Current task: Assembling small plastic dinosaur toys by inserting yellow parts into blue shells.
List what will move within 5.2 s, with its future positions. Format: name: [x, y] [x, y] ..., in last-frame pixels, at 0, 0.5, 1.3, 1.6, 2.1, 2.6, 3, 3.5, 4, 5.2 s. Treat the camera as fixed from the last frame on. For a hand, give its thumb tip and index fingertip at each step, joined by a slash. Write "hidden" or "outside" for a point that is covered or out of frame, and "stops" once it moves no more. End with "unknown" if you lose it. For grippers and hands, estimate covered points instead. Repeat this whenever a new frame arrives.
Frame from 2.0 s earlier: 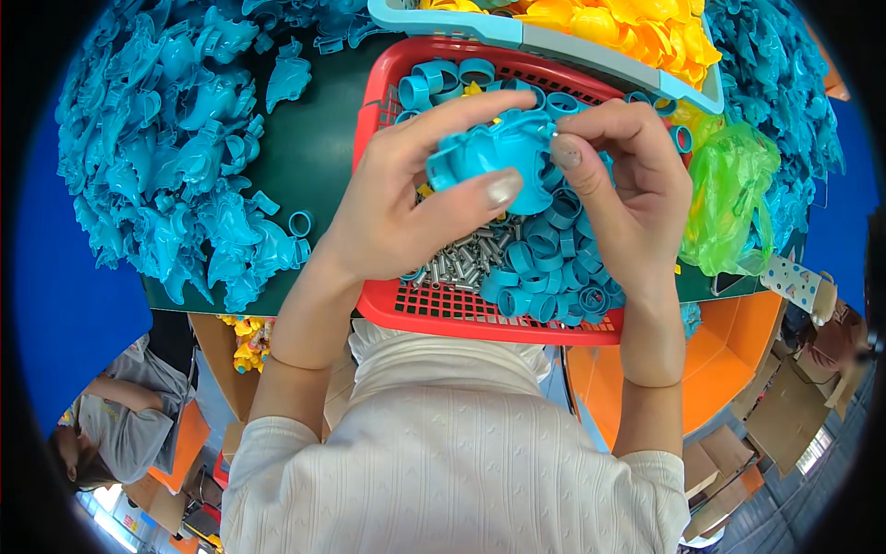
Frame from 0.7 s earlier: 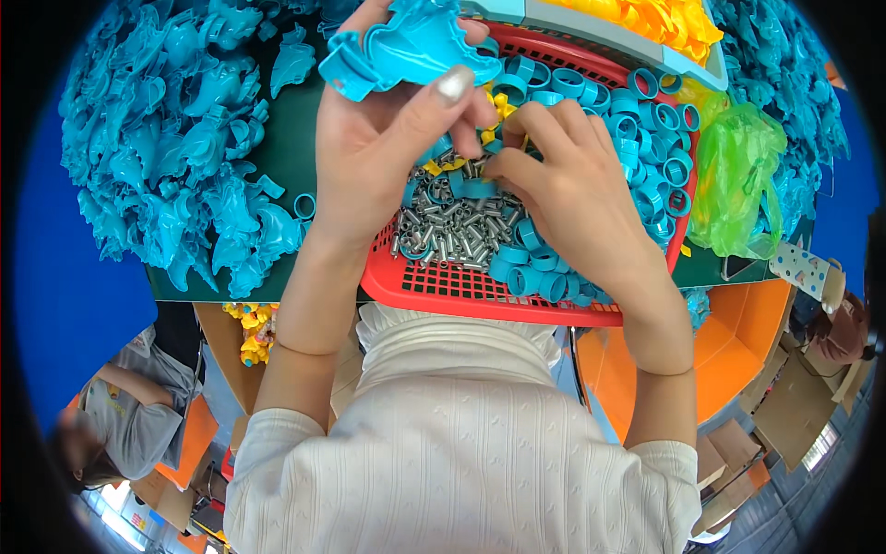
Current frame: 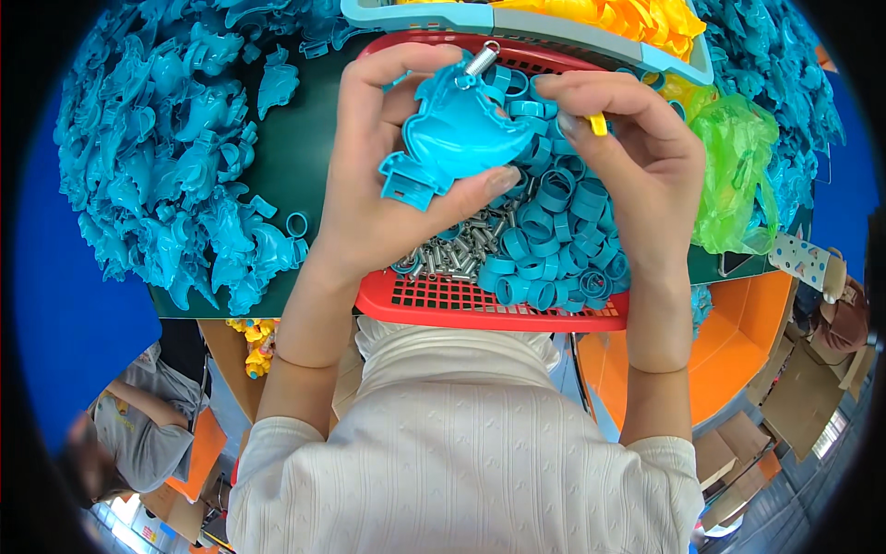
blue dinosaur shell half: [457, 136] [463, 134] [468, 153] [467, 162] [468, 174] [340, 82] [331, 89] [326, 101] [355, 95] [419, 115]
small metal spring: [482, 60] [491, 63] [483, 76] [493, 83] [512, 96] [362, 10] [390, 28] [381, 36] [417, 45] [486, 103]
yellow dinosaur spine piece: [598, 123] [576, 101] [510, 109] [505, 122] [514, 142] [384, 58] [383, 80] [371, 91] [400, 98] [454, 143]
left hand: [504, 179]/[439, 44] [513, 185]/[457, 57] [520, 208]/[450, 76] [521, 230]/[467, 88] [513, 264]/[477, 90] [325, 100]/[302, 40] [283, 99]/[323, 43] [258, 109]/[320, 45] [293, 94]/[348, 43] [382, 110]/[415, 52]
right hand: [565, 130]/[560, 81] [586, 106]/[559, 70] [525, 145]/[536, 125] [519, 151]/[525, 134] [524, 168]/[519, 142] [583, 57]/[558, 42] outside [502, 130]/[500, 109] [569, 72]/[564, 57] [558, 75]/[560, 74]

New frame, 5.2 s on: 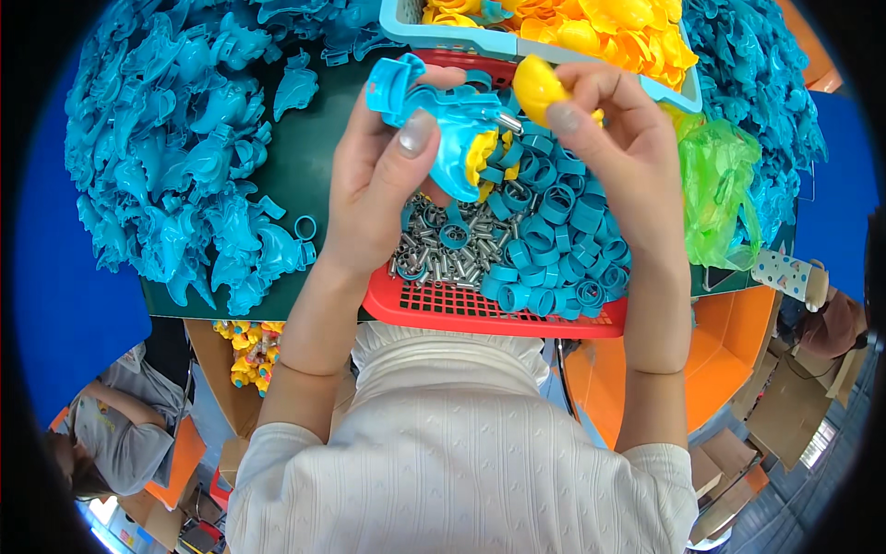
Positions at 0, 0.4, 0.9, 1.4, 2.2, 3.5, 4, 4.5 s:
blue dinosaur shell half: [450, 127] [482, 146] [494, 174] [488, 169] [483, 169] [519, 148] [518, 134] [518, 142]
small metal spring: [509, 122] [546, 149] hidden hidden hidden [506, 99] [492, 80] [476, 92]
yellow dinosaur spine piece: [479, 155] [517, 181] [532, 202] [517, 205] [511, 204] [543, 125] [533, 105] [524, 107]
yellow dinosaur belly piece: [541, 91] [580, 93] [527, 128] [497, 126] [488, 122] [483, 146] [470, 129] [470, 145]
left hand: [422, 118]/[447, 70] [495, 181]/[489, 98] [504, 194]/[475, 118] [480, 161]/[463, 102] [480, 164]/[471, 106] [509, 199]/[496, 103] [502, 168]/[481, 82] [512, 190]/[471, 106]
right hand: [571, 102]/[571, 101] [577, 114]/[584, 83] [551, 138]/[570, 111] [534, 130]/[543, 124] [528, 124]/[538, 120] [543, 142]/[539, 113] [731, 85]/[726, 65] [766, 110]/[775, 91]

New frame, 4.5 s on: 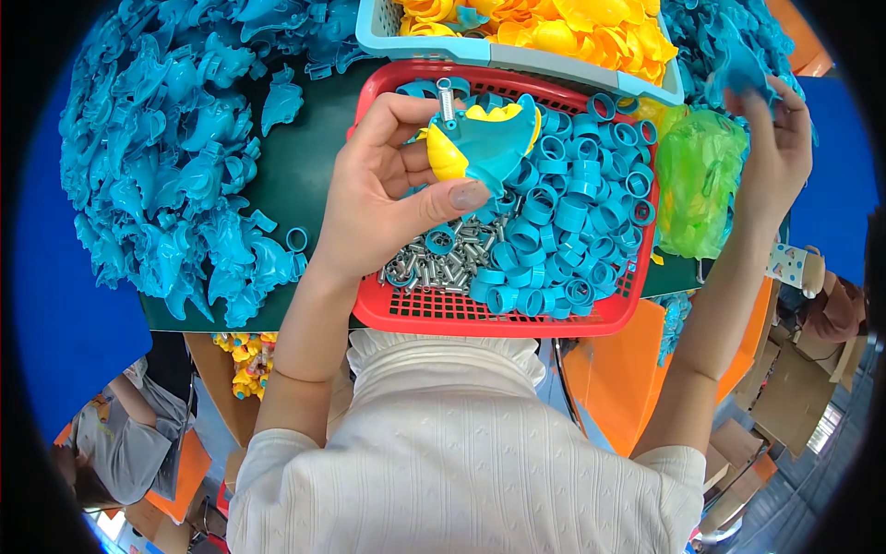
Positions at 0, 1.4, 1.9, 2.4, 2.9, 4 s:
blue dinosaur shell half: [490, 147] [438, 109] [435, 99] [439, 95] [435, 100] [456, 132]
small metal spring: [446, 101] [383, 75] [374, 66] [386, 67] [383, 69] [399, 97]
yellow dinosaur spine piece: [494, 112] [436, 72] [423, 66] [427, 66] [430, 67] [451, 97]
yellow dinosaur belly piece: [443, 154] [395, 130] [384, 113] [396, 110] [391, 114] [408, 152]
blue dinosaur shell half: [739, 72] [540, 121] [611, 130] [439, 288] [423, 264] [423, 264]
left hand: [486, 195]/[444, 115] [441, 164]/[385, 81] [415, 132]/[382, 78] [435, 130]/[400, 81] [426, 132]/[399, 78] [449, 179]/[408, 93]
right hand: [747, 94]/[756, 75] [551, 154]/[540, 74] [617, 170]/[624, 104] [491, 293]/[447, 254] [713, 56]/[703, 42] [679, 77]/[683, 52]

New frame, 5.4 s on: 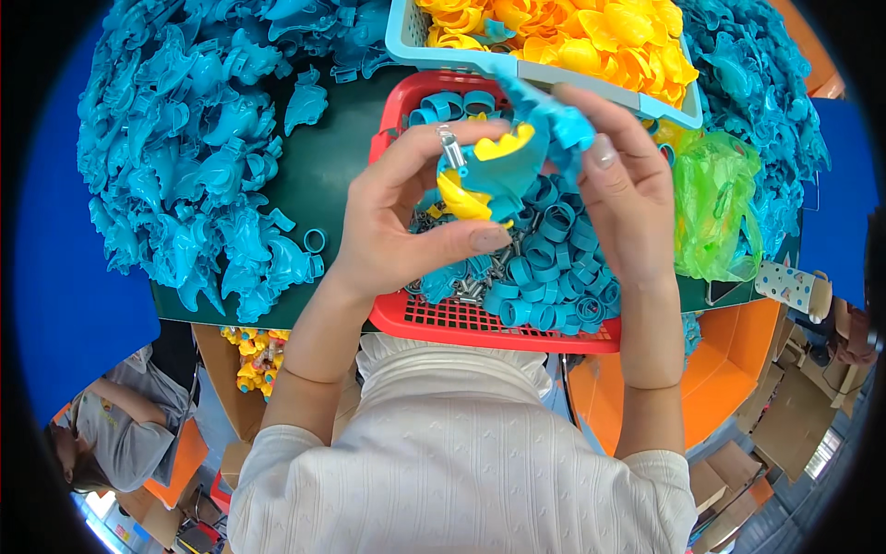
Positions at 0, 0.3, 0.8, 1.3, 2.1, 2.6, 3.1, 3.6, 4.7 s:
blue dinosaur shell half: [498, 169] [468, 151] [460, 141] [478, 151] [489, 161] [482, 164] [499, 162] [467, 204] [429, 152]
small metal spring: [451, 148] [480, 149] [479, 143] [511, 160] [483, 181] [446, 181] [451, 188] hidden hidden
yellow dinosaur spine piece: [503, 143] [505, 124] [490, 108] [505, 123] [512, 144] [497, 173] [512, 179] hidden hidden
yellow dinosaur belly piece: [462, 198] [473, 192] [466, 180] [476, 194] [472, 206] [425, 207] hidden hidden hidden
blue dinosaur shell half: [551, 122] [537, 140] [530, 143] [532, 153] [519, 175] [477, 201] [501, 198] [467, 169] [437, 129]
left hand: [501, 235]/[486, 126] [508, 220]/[470, 101] [496, 206]/[467, 99] [490, 207]/[477, 105] [524, 247]/[507, 118] [490, 234]/[448, 151] [503, 234]/[490, 137] [501, 249]/[487, 132] [420, 144]/[421, 104]
right hand: [586, 147]/[548, 95] [530, 181]/[536, 92] [559, 187]/[555, 86] [536, 209]/[536, 94] [493, 228]/[537, 105] [506, 225]/[504, 148] [511, 212]/[527, 144] [511, 235]/[524, 154] [540, 210]/[538, 192]

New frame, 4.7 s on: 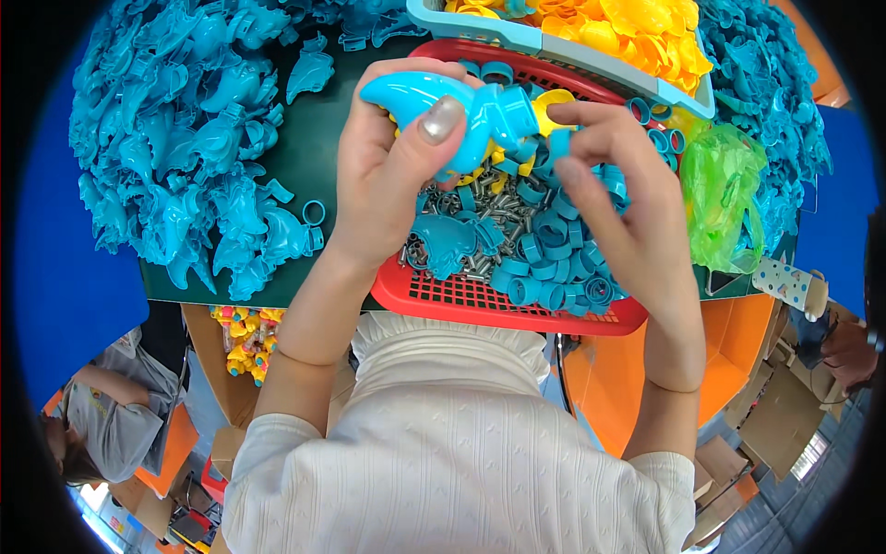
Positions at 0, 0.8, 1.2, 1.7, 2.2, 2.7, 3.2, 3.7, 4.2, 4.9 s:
blue dinosaur shell half: [450, 114] [453, 112] [536, 103] [735, 335] hidden hidden hidden hidden hidden hidden
yellow dinosaur belly piece: hidden [465, 149] [548, 133] [739, 338] hidden hidden hidden hidden hidden hidden
blue dinosaur shell half: [448, 242] [448, 242] [448, 242] [448, 242] [448, 242] [560, 71] [376, 81] [519, 130] [525, 127] [523, 145]
blue dinosaur shell half: [460, 90] [523, 131] [550, 152] hidden hidden hidden hidden hidden hidden hidden
blue plastic ring: [559, 144] [511, 105] [613, 100] hidden hidden hidden hidden hidden hidden hidden
small metal spring: hidden hidden hidden hidden hidden hidden hidden [570, 138] [567, 117] [555, 118]
left hand: [444, 101]/[442, 65] [424, 85]/[442, 84] [364, 65]/[510, 83] [388, 77]/[401, 54] [417, 80]/[427, 48] [488, 106]/[435, 20] [355, 77]/[375, 11] [517, 164]/[511, 71] [535, 208]/[514, 74] [496, 167]/[508, 100]
right hand: [556, 184]/[557, 165] [498, 165]/[508, 79] [605, 141]/[612, 66] [740, 348]/[740, 345] [555, 254]/[545, 225] [583, 135]/[569, 95] [489, 260]/[496, 243] [568, 172]/[575, 144] [574, 139]/[585, 107] [574, 139]/[585, 123]

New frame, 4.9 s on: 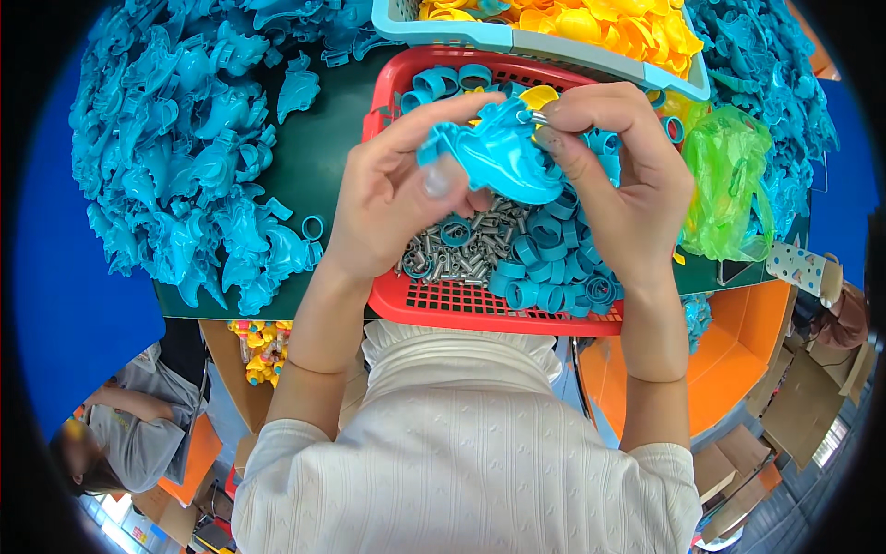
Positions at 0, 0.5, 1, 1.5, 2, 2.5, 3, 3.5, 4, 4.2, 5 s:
blue dinosaur shell half: [496, 152] [462, 155] [471, 161] [445, 150] [423, 109] [424, 111] [430, 115] [422, 117] [471, 148] [472, 155] [467, 156]
small metal spring: [534, 118] [499, 127] [523, 127] [512, 150] [474, 57] [449, 44] [453, 50] [442, 51] [491, 83] [497, 89] [486, 86]
yellow dinosaur spine piece: hidden hidden hidden hidden hidden hidden [537, 140] [521, 137] [529, 123] [522, 129] [506, 126]
left hand: [465, 179]/[485, 104] [472, 156]/[470, 99] [303, 117]/[470, 87] [475, 176]/[469, 104] [453, 143]/[425, 45] [459, 132]/[415, 51] [479, 149]/[419, 57] [472, 151]/[407, 60] [511, 201]/[452, 82] [512, 218]/[456, 87] [515, 222]/[455, 94]
right hand: [557, 137]/[564, 120] [518, 151]/[522, 129] [529, 143]/[536, 120] [519, 169]/[531, 159] [630, 120]/[626, 96] [535, 175]/[525, 164] [541, 152]/[537, 129] [523, 131]/[531, 109] [564, 118]/[560, 92] [544, 136]/[546, 107] [522, 149]/[533, 131]

